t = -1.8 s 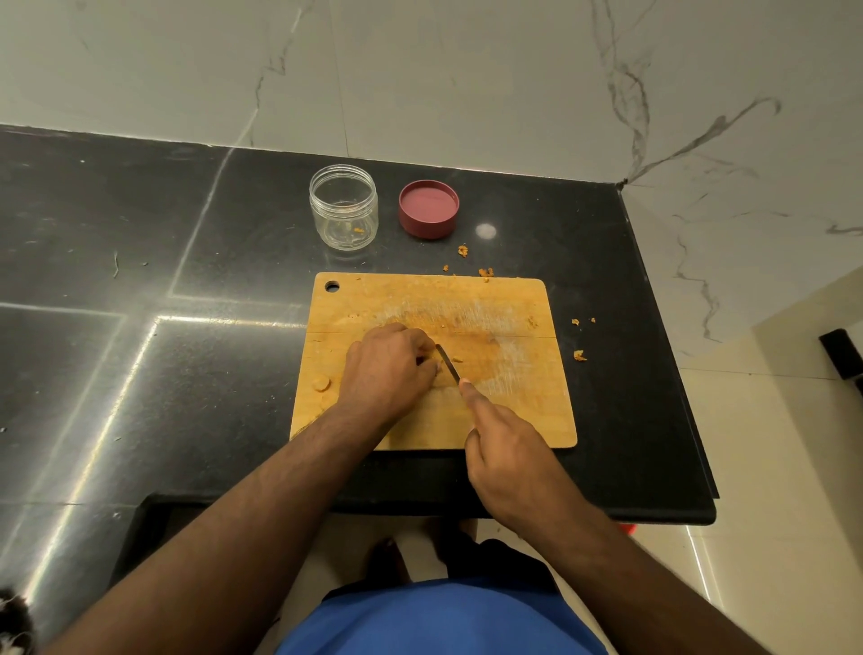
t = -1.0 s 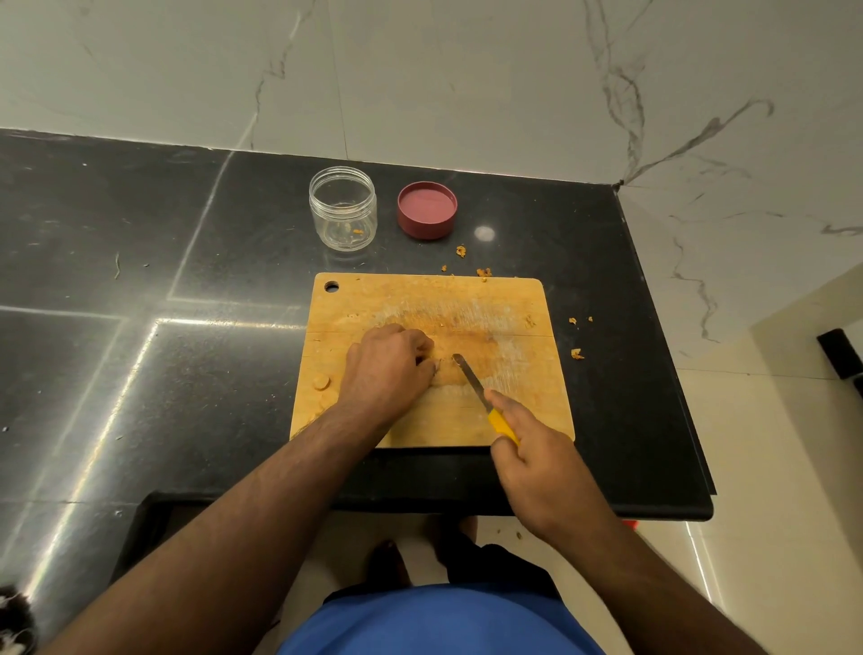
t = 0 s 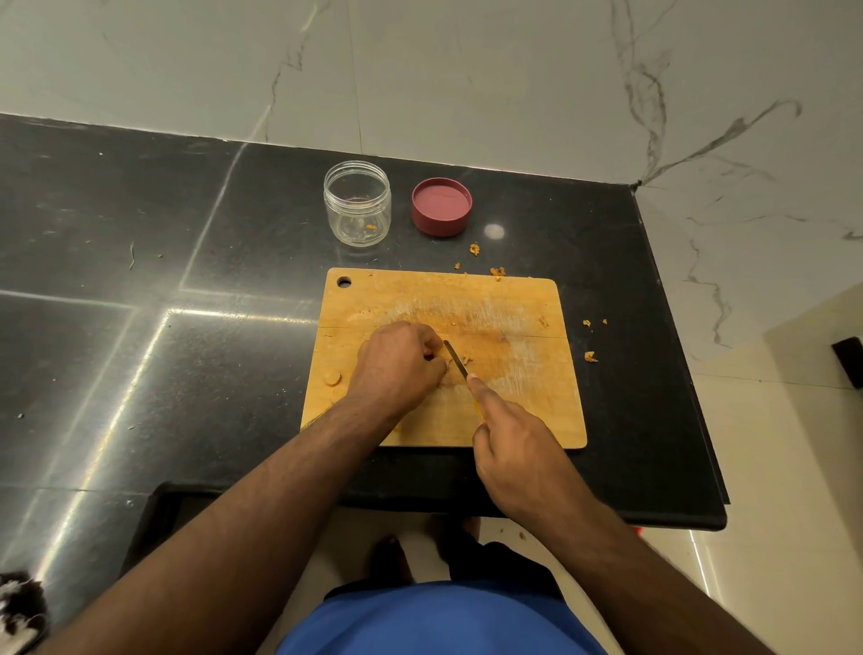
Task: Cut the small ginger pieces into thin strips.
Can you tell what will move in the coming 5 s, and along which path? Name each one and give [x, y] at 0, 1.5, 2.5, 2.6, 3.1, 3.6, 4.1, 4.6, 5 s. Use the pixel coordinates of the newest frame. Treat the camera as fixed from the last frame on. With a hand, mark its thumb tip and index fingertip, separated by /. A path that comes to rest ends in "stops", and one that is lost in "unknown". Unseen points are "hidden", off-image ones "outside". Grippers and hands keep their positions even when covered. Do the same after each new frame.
yellow-handled knife: [467, 377] [469, 377] [493, 401] [494, 398] [463, 379] [465, 390] [481, 382] [458, 377] [466, 393]
right hand: [477, 417]/[468, 364] [476, 415]/[468, 363] [500, 436]/[491, 380] [499, 430]/[490, 375] [472, 418]/[461, 365] [474, 438]/[463, 380] [487, 423]/[478, 367] [465, 415]/[455, 363] [476, 438]/[466, 381]

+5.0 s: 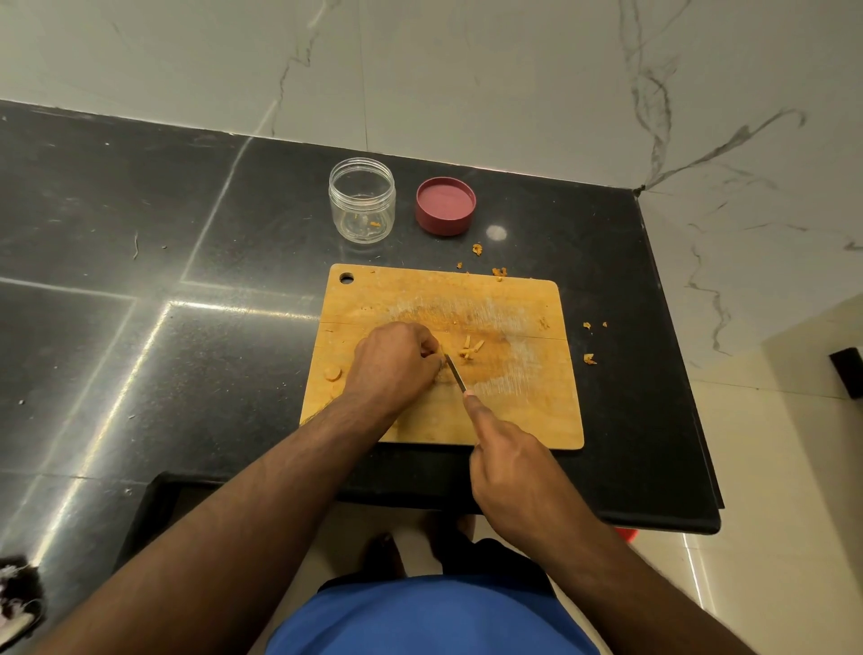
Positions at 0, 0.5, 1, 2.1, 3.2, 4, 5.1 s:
yellow-handled knife: [465, 392] [478, 383] [457, 378] [466, 382] [482, 387] [452, 378] [517, 388]
right hand: [474, 436]/[466, 380] [484, 425]/[477, 367] [464, 419]/[456, 365] [472, 422]/[466, 366] [487, 430]/[480, 372] [462, 424]/[452, 367] [518, 421]/[517, 367]

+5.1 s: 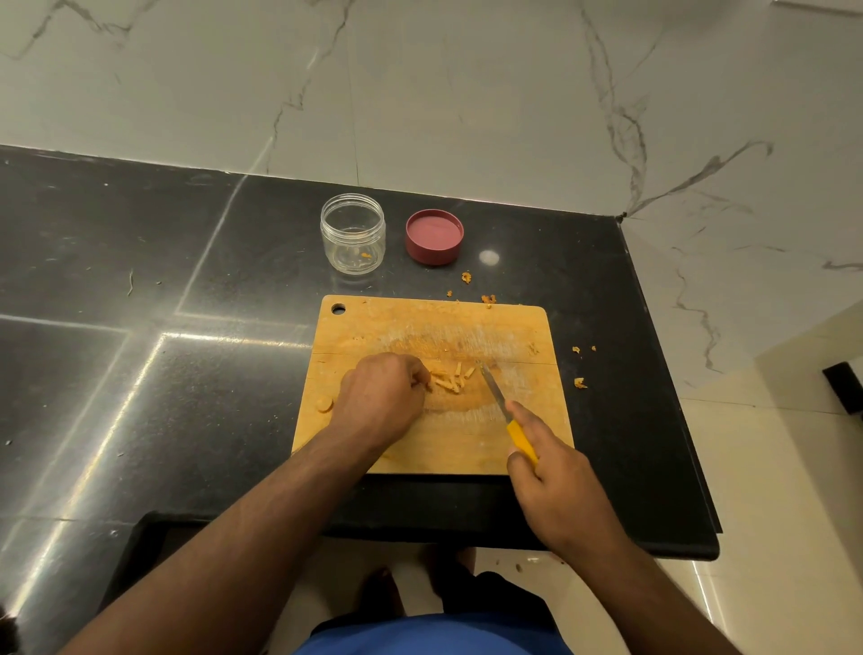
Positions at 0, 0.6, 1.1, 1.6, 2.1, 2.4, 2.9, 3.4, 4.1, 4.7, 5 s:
yellow-handled knife: [507, 415] [456, 412] [504, 410] [498, 403] [506, 422] [482, 433] [463, 405] [449, 398] [466, 384] [466, 395] [471, 399]
bunch of thin ginger strips: [452, 381] [457, 378] [496, 379] [495, 378] [501, 374] stops
left hand: [414, 378]/[429, 374] [395, 360]/[415, 351] [383, 363]/[403, 355] [382, 367]/[400, 361] [379, 365]/[392, 361] [369, 368]/[373, 363] [448, 367]/[449, 375] [422, 342]/[433, 346] [408, 333]/[422, 335] [384, 323]/[378, 331] [354, 323]/[369, 307]
right hand: [510, 449]/[506, 394] [469, 460]/[460, 401] [502, 461]/[497, 406] [503, 452]/[501, 399] [506, 463]/[506, 405] [492, 464]/[487, 414] [465, 434]/[466, 382] [455, 430]/[452, 380] [471, 414]/[467, 370] [473, 426]/[468, 382] [477, 429]/[472, 385]

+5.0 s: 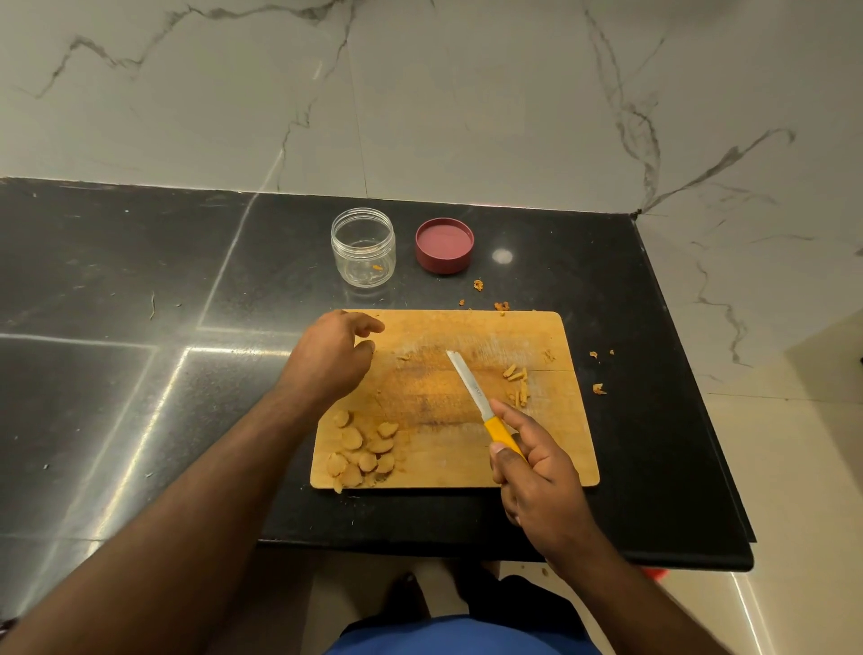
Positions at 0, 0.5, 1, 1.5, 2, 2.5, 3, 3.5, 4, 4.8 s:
yellow-handled knife: [487, 413] [479, 418] [482, 435] [516, 435] [535, 452] [518, 440] [483, 424] [470, 427] [507, 432] [473, 435]
round ginger slice: [387, 428] [387, 428] [395, 435] [414, 415] [434, 394] [440, 394] [450, 399] stops
left hand: [367, 338]/[382, 321] [381, 400]/[381, 386] [399, 423]/[396, 416] [434, 387]/[446, 374] [432, 399]/[422, 378] [444, 391]/[437, 378] [446, 396]/[445, 390] [445, 394]/[447, 393] [445, 394]/[442, 387] [441, 396]/[444, 394]
right hand: [494, 443]/[487, 399] [486, 446]/[480, 404] [490, 462]/[482, 420] [527, 465]/[518, 419] [548, 479]/[538, 440] [529, 467]/[516, 420] [496, 464]/[482, 412] [486, 477]/[470, 416] [514, 490]/[501, 431] [487, 476]/[466, 433]

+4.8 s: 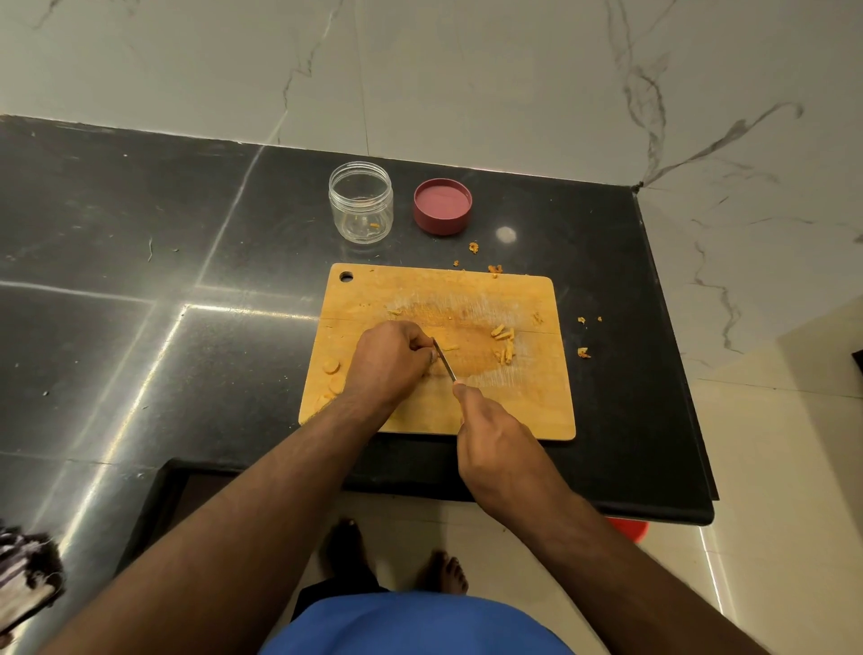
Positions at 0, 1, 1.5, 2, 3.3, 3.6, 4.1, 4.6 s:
yellow-handled knife: [456, 382] [459, 384] [463, 402] [465, 388] [463, 400] [476, 418] [460, 408] [471, 401]
left hand: [429, 348]/[432, 347] [426, 346]/[429, 347] [428, 346]/[430, 347] [424, 346]/[428, 347] [429, 355]/[433, 351] [432, 356]/[434, 351] [385, 332]/[399, 324] [377, 349]/[390, 339]
right hand: [466, 420]/[449, 380] [475, 418]/[464, 378] [475, 442]/[461, 403] [475, 426]/[460, 389] [474, 437]/[458, 401] [489, 453]/[475, 415] [473, 444]/[460, 405] [482, 439]/[470, 398]

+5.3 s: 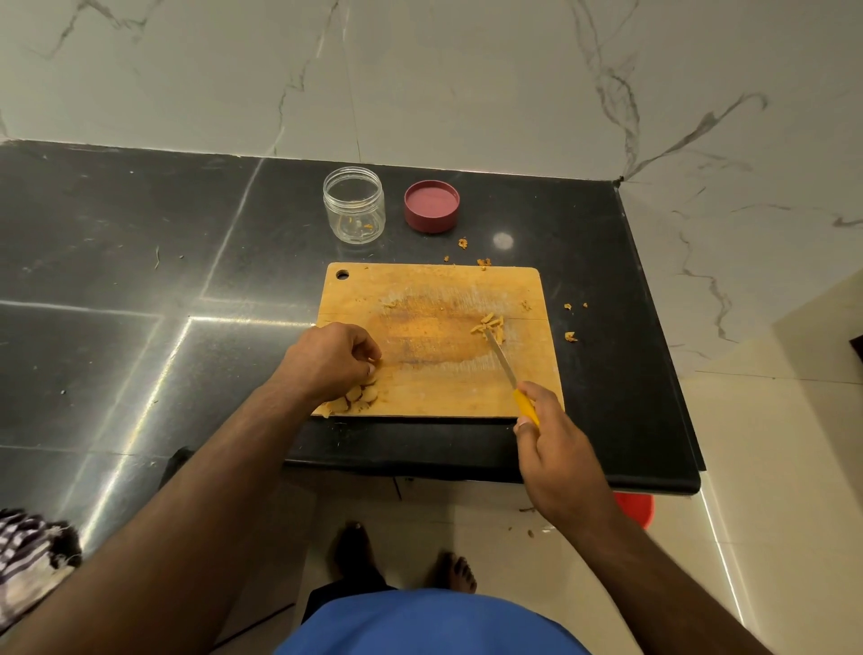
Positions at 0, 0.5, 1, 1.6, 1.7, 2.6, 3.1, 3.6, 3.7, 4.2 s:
yellow-handled knife: [515, 385] [475, 390] [465, 390] [487, 382] [492, 383] [462, 372] [452, 372] [466, 393] [481, 378] [453, 372]
round ginger slice: hidden [364, 376] [367, 379] [423, 342] stops
left hand: [372, 363]/[379, 352] [347, 355]/[359, 349] [369, 370]/[361, 365] [414, 329]/[419, 312] [407, 328]/[410, 309] [424, 339]/[420, 329] stops
right hand: [516, 418]/[512, 383] [488, 421]/[478, 386] [476, 416]/[465, 382] [497, 412]/[489, 376] [501, 413]/[493, 378] [475, 403]/[465, 363] [464, 409]/[453, 365] [476, 426]/[465, 384] [488, 419]/[478, 376] [462, 405]/[451, 364]

